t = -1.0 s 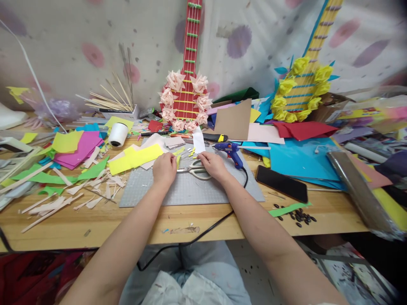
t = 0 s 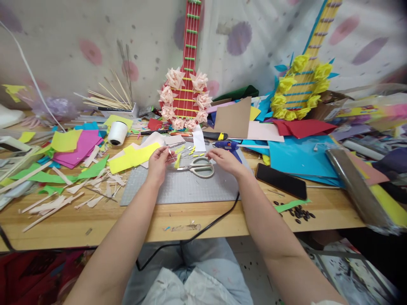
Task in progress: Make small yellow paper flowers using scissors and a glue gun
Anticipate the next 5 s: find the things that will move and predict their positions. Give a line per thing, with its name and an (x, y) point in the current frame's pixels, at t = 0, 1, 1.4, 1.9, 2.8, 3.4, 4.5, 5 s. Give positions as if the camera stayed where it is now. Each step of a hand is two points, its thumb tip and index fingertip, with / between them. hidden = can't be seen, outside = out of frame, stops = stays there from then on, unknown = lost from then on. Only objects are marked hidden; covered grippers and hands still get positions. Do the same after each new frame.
white-handled scissors: (195, 168) (193, 156) (191, 158) stops
left hand: (169, 148)/(168, 148) (167, 152)/(167, 151) (168, 152)/(168, 152) (170, 154)/(170, 152) (169, 153)/(169, 154) (170, 153)/(169, 155) (171, 153)/(167, 158) (171, 153)/(166, 160)
right hand: (210, 156)/(206, 160) (195, 164)/(200, 159) (193, 167)/(200, 162) stops

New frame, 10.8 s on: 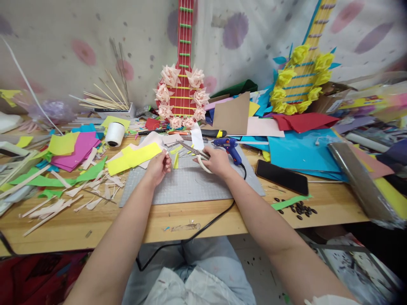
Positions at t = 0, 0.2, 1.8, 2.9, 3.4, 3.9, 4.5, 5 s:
white-handled scissors: (196, 152) (198, 148) (150, 162) stops
blue glue gun: (230, 146) (230, 146) (230, 146) (230, 146) (227, 143) (208, 151) (201, 156) (200, 156)
tiny white paper piece: (165, 149) (161, 148) (141, 145) (178, 150) stops
left hand: (168, 149)/(168, 157) (163, 149)/(164, 156) (140, 147)/(141, 145) (185, 155)/(180, 156) unknown
right hand: (195, 158)/(203, 157) (197, 155)/(205, 155) (189, 162)/(187, 160) (216, 157)/(214, 164) (221, 146)/(224, 148) (201, 155)/(203, 161) (196, 160)/(197, 161) (195, 161)/(196, 161)

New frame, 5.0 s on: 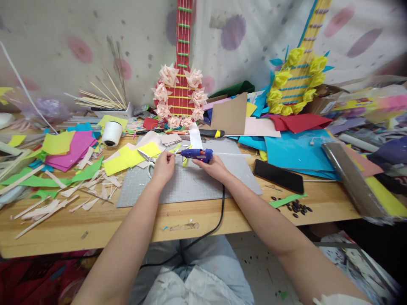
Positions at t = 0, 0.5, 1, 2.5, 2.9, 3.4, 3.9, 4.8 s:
blue glue gun: (199, 155) (199, 155) (201, 153) (229, 145) stops
right hand: (193, 160)/(194, 161) (194, 160)/(195, 161) (195, 158)/(196, 159) (229, 158)/(237, 155) (194, 157)/(186, 156) (190, 158)/(192, 157) (187, 168)/(189, 163) (192, 149)/(196, 150)

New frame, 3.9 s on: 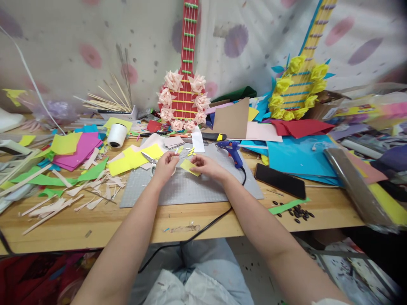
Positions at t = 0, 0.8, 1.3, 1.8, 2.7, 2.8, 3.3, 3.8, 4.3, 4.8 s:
tiny white paper piece: (177, 154) (184, 158) (184, 157) stops
small yellow paper piece: (189, 167) (191, 157) (195, 165) stops
left hand: (179, 158)/(179, 156) (187, 164)/(184, 165) unknown
right hand: (190, 171)/(191, 165) (195, 151)/(198, 152) (190, 160)/(194, 161) (190, 161)/(194, 165) (190, 159)/(194, 164) (190, 160)/(193, 164) (189, 159)/(191, 163) (189, 159)/(189, 161) stops

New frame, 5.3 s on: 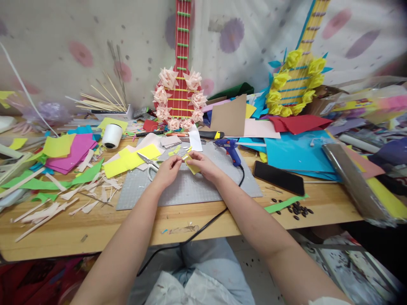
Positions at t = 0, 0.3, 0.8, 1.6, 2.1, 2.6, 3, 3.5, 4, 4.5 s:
small yellow paper piece: (193, 165) (193, 165) (193, 166) (192, 165) (192, 165) (191, 164) (190, 164) (188, 161) (184, 155) (187, 148)
left hand: (181, 161)/(183, 163) (181, 161)/(184, 163) (182, 162)/(186, 162) (182, 163)/(186, 164) (182, 163)/(185, 165) (182, 162)/(184, 165) (182, 162)/(184, 165) (185, 161)/(188, 161) (179, 153)/(180, 155) (182, 150)/(183, 151)
right hand: (186, 162)/(187, 159) (187, 162)/(187, 159) (186, 159)/(186, 157) (188, 151)/(185, 156) (186, 151)/(186, 157) (181, 157)/(188, 155) (184, 157)/(189, 153) (183, 163)/(185, 156) (184, 156)/(189, 148) (181, 155)/(188, 147)

